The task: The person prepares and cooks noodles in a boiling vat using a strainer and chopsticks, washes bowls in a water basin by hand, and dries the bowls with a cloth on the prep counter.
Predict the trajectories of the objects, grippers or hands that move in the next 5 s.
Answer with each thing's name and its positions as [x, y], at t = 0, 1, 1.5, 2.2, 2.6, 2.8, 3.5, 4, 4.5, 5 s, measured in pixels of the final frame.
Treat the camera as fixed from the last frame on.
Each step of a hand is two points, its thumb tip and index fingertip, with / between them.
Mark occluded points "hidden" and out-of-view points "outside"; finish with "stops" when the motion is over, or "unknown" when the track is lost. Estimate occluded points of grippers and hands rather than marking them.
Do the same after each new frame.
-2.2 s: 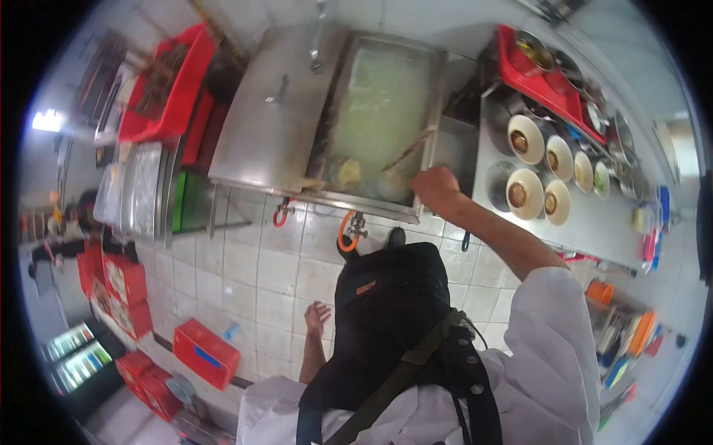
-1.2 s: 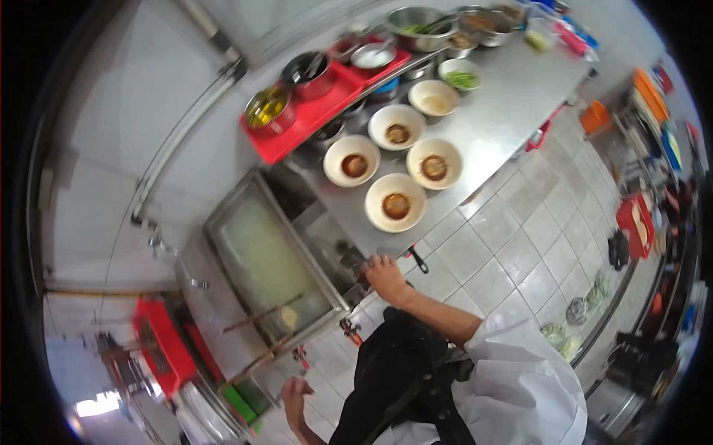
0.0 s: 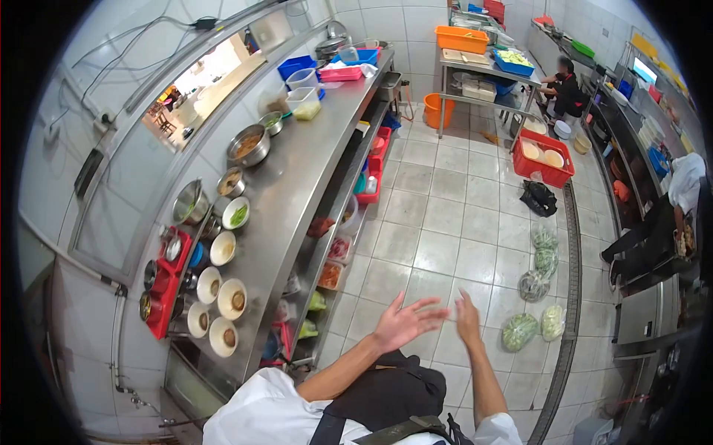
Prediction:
left hand: [401, 291]/[436, 299] [568, 139]/[568, 143] [605, 127]/[604, 130] [562, 159]/[563, 161] [588, 151]/[587, 152] [597, 106]/[597, 109] [607, 156]/[608, 158] [532, 52]/[530, 53] [529, 52]/[528, 54] [509, 49]/[509, 52]
right hand: [455, 306]/[456, 295] [559, 248]/[556, 248] [590, 229]/[589, 231] [629, 168]/[627, 169] [626, 149]/[625, 151] [623, 149]/[623, 151] [584, 102]/[584, 104] [560, 83]/[560, 84] [531, 61]/[529, 62] [523, 41]/[523, 42]

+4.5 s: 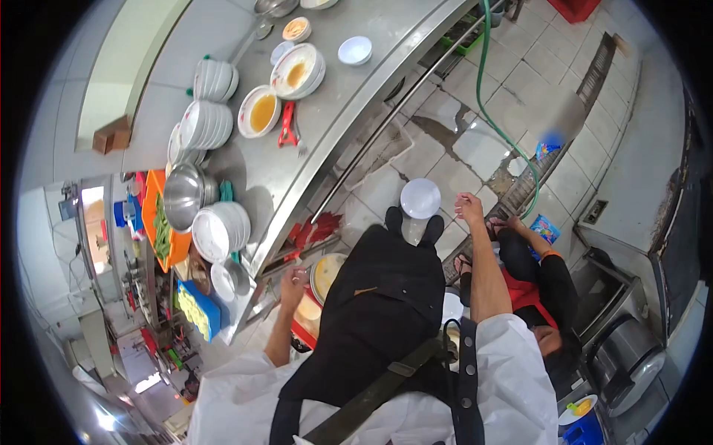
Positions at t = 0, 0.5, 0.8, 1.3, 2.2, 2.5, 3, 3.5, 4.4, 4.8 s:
left hand: [304, 276]/[306, 273] [312, 186]/[309, 195] [311, 174]/[311, 182] [446, 124]/[452, 133] outside unknown
right hand: [459, 199]/[456, 195] [531, 95]/[529, 99] [548, 91]/[546, 92] outside outside unknown

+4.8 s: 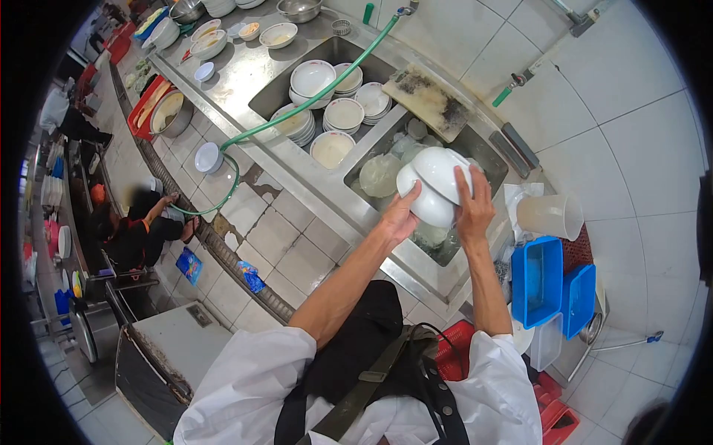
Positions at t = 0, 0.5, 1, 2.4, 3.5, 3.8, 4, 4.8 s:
white ceramic bowl: [423, 200] [412, 223] [359, 195] [137, 159] [91, 112] [85, 122] [82, 127] [84, 93]
white ceramic bowl: [443, 174] [422, 205] [360, 167] [132, 148] [85, 106] [84, 117] [81, 122] [96, 86]
left hand: [418, 182]/[422, 177] [407, 197]/[417, 198] [347, 171]/[361, 163] [123, 155]/[133, 149] [85, 112]/[92, 110] [80, 121]/[85, 121] [80, 128]/[84, 128] [84, 94]/[87, 92]
right hand: [468, 192]/[459, 167] [437, 221]/[431, 193] [386, 185]/[363, 154] [138, 141]/[119, 143] [88, 101]/[81, 104] [86, 111]/[79, 115] [84, 117]/[78, 119] [97, 83]/[97, 78]

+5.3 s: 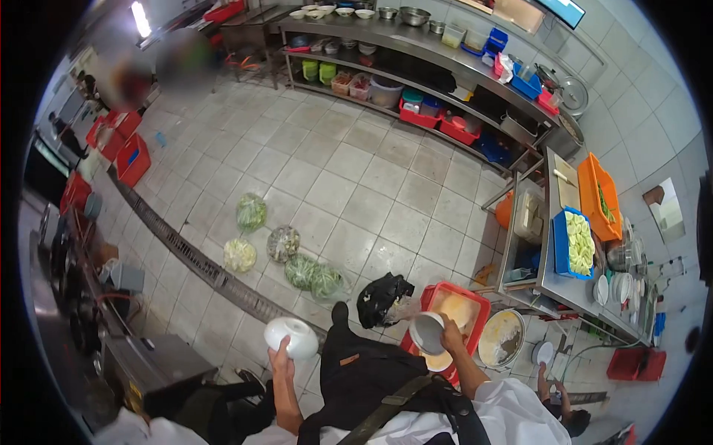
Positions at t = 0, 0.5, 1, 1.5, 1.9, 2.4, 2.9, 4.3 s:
white ceramic bowl: [291, 338] [325, 154] [348, 75] [378, 19] [382, 28] [382, 20] stops
white ceramic bowl: [429, 333] [420, 325] [414, 134] [416, 47] [420, 47] [416, 33] [401, 17] [401, 17]
left hand: [288, 338]/[283, 330] [324, 151]/[322, 150] [348, 71]/[346, 74] [381, 23]/[377, 23] [383, 32]/[382, 33] [344, 1]/outside outside outside
right hand: [443, 334]/[441, 316] [428, 317]/[433, 309] [426, 129]/[429, 120] [422, 39]/[428, 41] [426, 40]/[432, 42] [417, 19]/[423, 19] [354, 32]/[356, 34] [313, 23]/[313, 24]

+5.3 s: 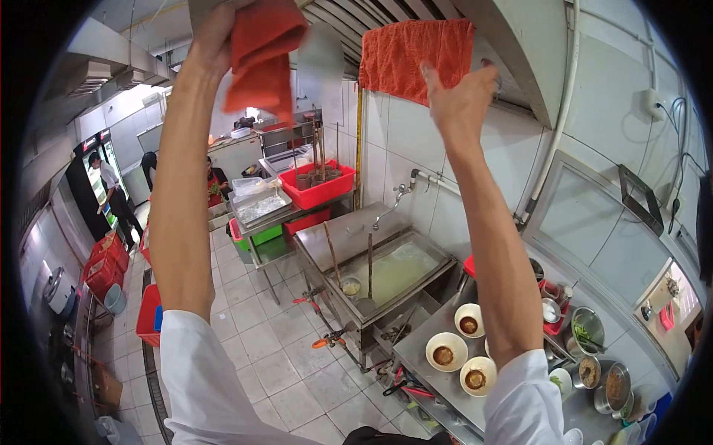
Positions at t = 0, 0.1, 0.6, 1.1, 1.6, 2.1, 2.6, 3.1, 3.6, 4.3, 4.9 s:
orange cloth: [264, 58] [262, 65] [313, 35] [408, 24] [420, 62] [430, 62] [438, 62] [419, 60] hidden hidden hidden
orange terry towel: [412, 58] [411, 58] [387, 275] [471, 373] [482, 408] [476, 287] [452, 176] [441, 176] [433, 210] outside outside
left hand: outside outside [276, 3]/outside outside [449, 14]/[442, 12] unknown
right hand: [441, 70]/[465, 56] [430, 60]/[439, 62] [454, 277]/[442, 263] [516, 361]/[514, 343] [519, 373]/[521, 358] unknown

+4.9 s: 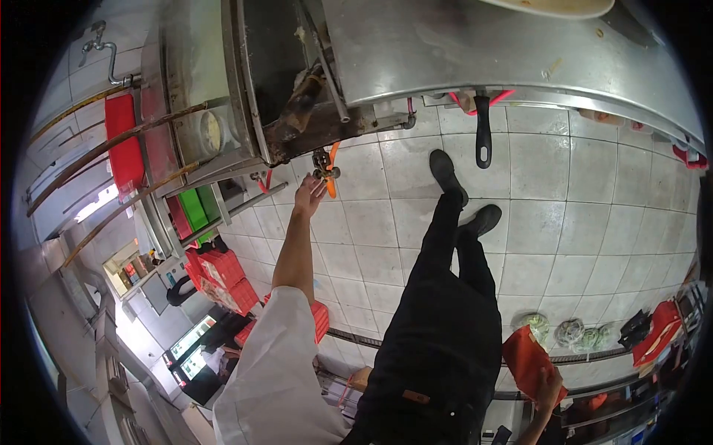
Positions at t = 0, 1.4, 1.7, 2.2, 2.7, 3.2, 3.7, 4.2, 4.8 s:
orange terry towel: [530, 363] [525, 355] [560, 377] hidden hidden hidden hidden hidden hidden
left hand: [308, 177]/[314, 174] [308, 174]/[313, 170] [361, 208]/[361, 207] unknown
right hand: [543, 369]/[547, 369] [541, 364]/[545, 360] [586, 386]/[575, 373] unknown

